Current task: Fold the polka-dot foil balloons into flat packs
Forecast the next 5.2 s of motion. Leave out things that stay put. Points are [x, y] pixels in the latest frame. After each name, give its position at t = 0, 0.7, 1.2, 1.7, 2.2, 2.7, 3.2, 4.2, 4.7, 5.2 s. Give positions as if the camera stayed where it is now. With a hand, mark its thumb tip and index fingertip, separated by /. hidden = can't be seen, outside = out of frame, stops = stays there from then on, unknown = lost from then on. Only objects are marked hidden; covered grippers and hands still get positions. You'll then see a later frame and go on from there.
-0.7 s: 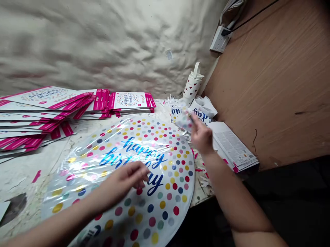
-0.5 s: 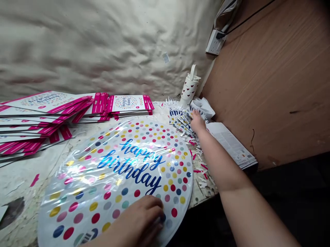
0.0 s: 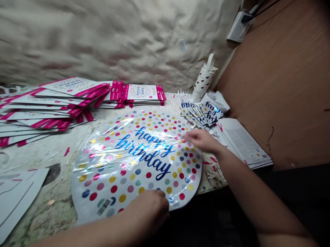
polka-dot happy birthday foil balloon: [140, 158] [140, 159] [140, 160] [134, 166] [132, 165] [133, 173] [130, 168] [144, 166] [145, 158] [147, 166]
left hand: [165, 215]/[164, 221] [89, 209]/[112, 196] [81, 203]/[89, 198] [83, 196]/[93, 195] [83, 210]/[84, 193] [91, 198]/[96, 198] [62, 234]/[61, 246] [85, 189]/[106, 175] [100, 141]/[97, 147] unknown
right hand: [183, 138]/[182, 139] [179, 187]/[173, 189] [191, 189]/[184, 189] [169, 186]/[178, 184] [170, 180]/[176, 173] [165, 194]/[166, 186] [171, 160]/[176, 159] [198, 172]/[188, 165] [186, 138]/[188, 144] [181, 132]/[185, 136]

